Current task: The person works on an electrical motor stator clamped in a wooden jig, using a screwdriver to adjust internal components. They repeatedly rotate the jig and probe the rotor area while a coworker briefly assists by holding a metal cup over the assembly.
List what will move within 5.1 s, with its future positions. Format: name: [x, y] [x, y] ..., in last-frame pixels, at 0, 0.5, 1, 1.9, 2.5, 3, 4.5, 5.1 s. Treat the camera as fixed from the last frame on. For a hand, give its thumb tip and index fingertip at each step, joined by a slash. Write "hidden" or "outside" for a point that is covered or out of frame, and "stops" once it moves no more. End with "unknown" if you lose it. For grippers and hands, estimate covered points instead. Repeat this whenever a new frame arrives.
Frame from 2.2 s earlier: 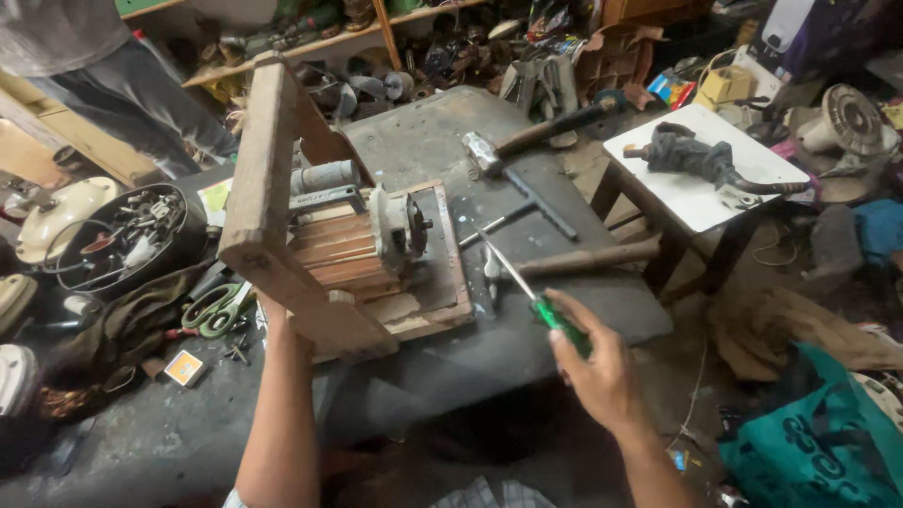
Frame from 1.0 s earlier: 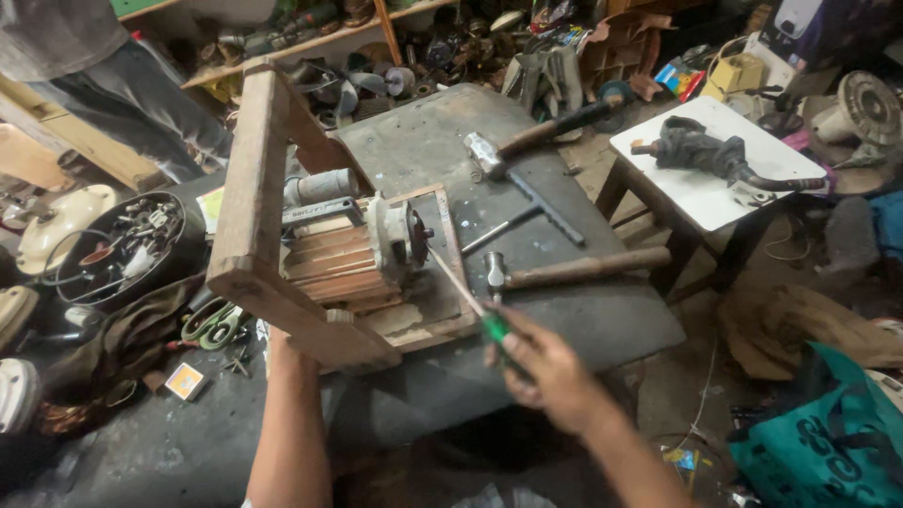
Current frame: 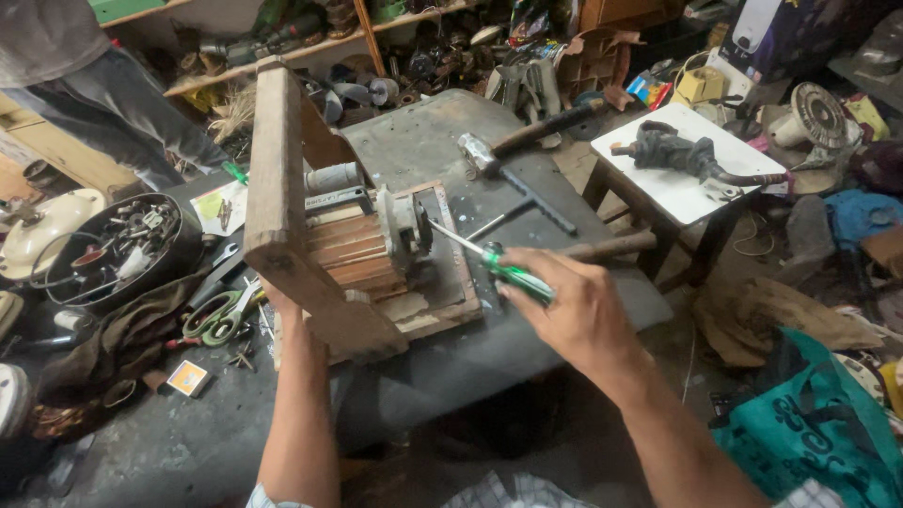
green-handled screwdriver: [494, 260] [468, 259] [432, 265] [476, 268] [470, 272] [442, 292] [457, 195] [434, 218]
orange motor mounted in wooden jig: [350, 248] [350, 246] [351, 250] [351, 243] [362, 246] [357, 247] [304, 177] [309, 157]
left hand: [268, 232]/[250, 220] [274, 222]/[258, 211] [285, 223]/[271, 207] [270, 229]/[279, 210] [280, 232]/[255, 207] [286, 236]/[248, 208] [247, 95]/[165, 53] [257, 57]/[197, 27]
right hand: [507, 297]/[504, 262] [468, 289]/[466, 271] [430, 301]/[429, 286] [477, 308]/[474, 281] [483, 313]/[478, 280] [439, 346]/[426, 324] [483, 221]/[512, 199] [443, 259]/[457, 252]

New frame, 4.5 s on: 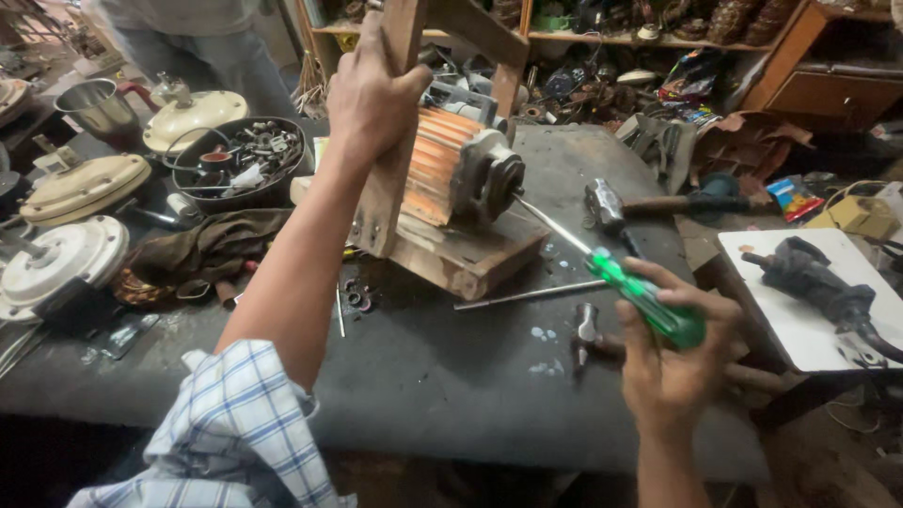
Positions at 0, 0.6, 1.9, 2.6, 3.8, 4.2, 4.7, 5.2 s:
green-handled screwdriver: [604, 264] [554, 275] [571, 261] [496, 346] stops
orange motor mounted in wooden jig: [435, 167] [446, 149] [454, 145] [432, 195] [420, 217] stops
dirty brown rag: [219, 243] [219, 243] [219, 243] [219, 243] [209, 243] [106, 160] [501, 387] [525, 319]
left hand: [420, 73]/[366, 8] [447, 40]/outside [470, 24]/outside [421, 126]/[371, 83] [219, 228]/[208, 208] [85, 125]/[58, 109] [469, 389]/[469, 330] [420, 378]/[426, 357]
right hand: [620, 303]/[665, 294] [549, 316]/[567, 316] [565, 281]/[567, 269] [532, 255]/[551, 236] [544, 260]/[544, 269] [546, 289]/[548, 281] [532, 297]/[538, 268] [528, 242]/[537, 227]

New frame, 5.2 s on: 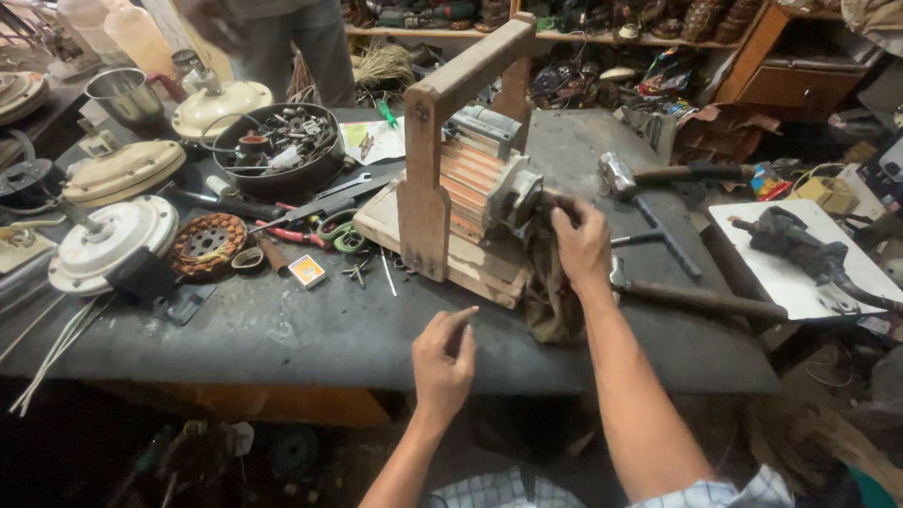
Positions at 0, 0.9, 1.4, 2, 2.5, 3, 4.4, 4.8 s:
green-handled screwdriver: [582, 257] [582, 257] [582, 257] [582, 257] [582, 257] [582, 257] [562, 266] [560, 254]
orange motor mounted in wooden jig: [466, 181] [466, 181] [466, 181] [466, 181] [466, 179] [454, 165] stops
dirty brown rag: [552, 279] [555, 286] [548, 285] [554, 285] [551, 290] [532, 275] [536, 290] [536, 290]
left hand: [470, 328]/[475, 309] [479, 336]/[486, 317] [481, 336]/[487, 319] [483, 339]/[489, 320] [472, 245]/[395, 205] [437, 214]/[383, 157] [429, 216]/[380, 161] [429, 216]/[382, 159]
right hand: [554, 208]/[560, 197] [544, 222]/[553, 208] [542, 220]/[554, 203] [548, 220]/[550, 203] [542, 224]/[549, 204] [527, 216]/[541, 198] [568, 301]/[568, 272] [570, 299]/[570, 269]

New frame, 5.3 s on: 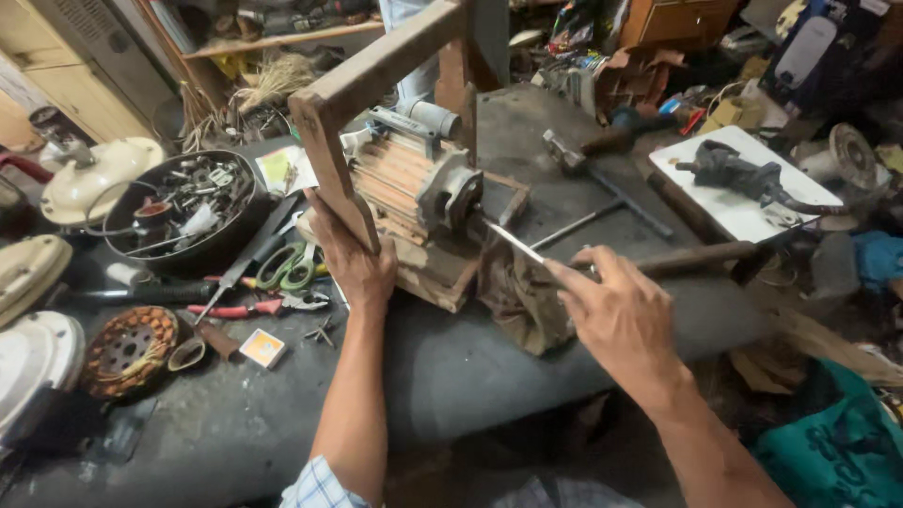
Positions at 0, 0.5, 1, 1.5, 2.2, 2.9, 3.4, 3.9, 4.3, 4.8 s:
green-handled screwdriver: [547, 264] [535, 250] [534, 267] [528, 260] [505, 266] [566, 243] [559, 251] [551, 259] stops
right hand: [560, 292]/[547, 258] [556, 270]/[540, 250] [564, 292]/[545, 263] [553, 283]/[538, 257] [534, 292]/[519, 256] [578, 260]/[572, 237] [477, 222]/[491, 199] [491, 204]/[493, 192] [485, 213]/[481, 195] [486, 201]/[490, 189]

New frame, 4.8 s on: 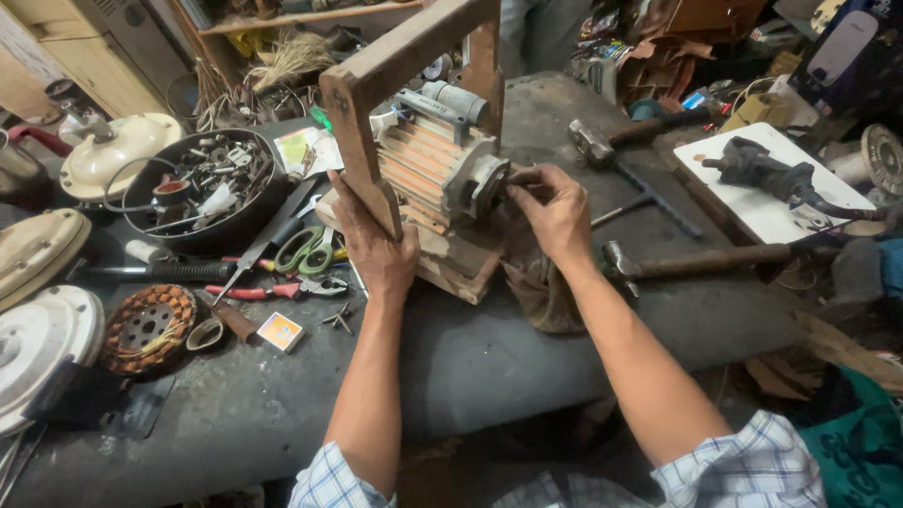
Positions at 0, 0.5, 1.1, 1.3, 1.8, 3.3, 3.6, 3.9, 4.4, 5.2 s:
right hand: [512, 191]/[516, 179] [512, 206]/[520, 183] [515, 204]/[518, 182] [515, 207]/[518, 193] [506, 212]/[509, 198] [514, 186]/[526, 174] [518, 200]/[522, 182] [523, 201]/[514, 184] [512, 209]/[527, 184] [519, 210]/[524, 188]

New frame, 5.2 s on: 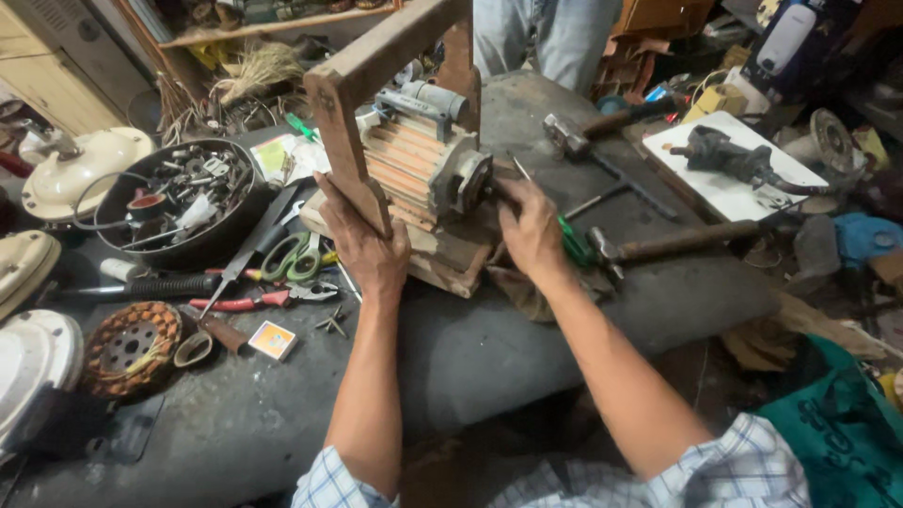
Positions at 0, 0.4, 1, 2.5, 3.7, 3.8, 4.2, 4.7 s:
dirty brown rag: [526, 282] [518, 279] [521, 282] [560, 284] [521, 275] [522, 274] [522, 274] [519, 282]

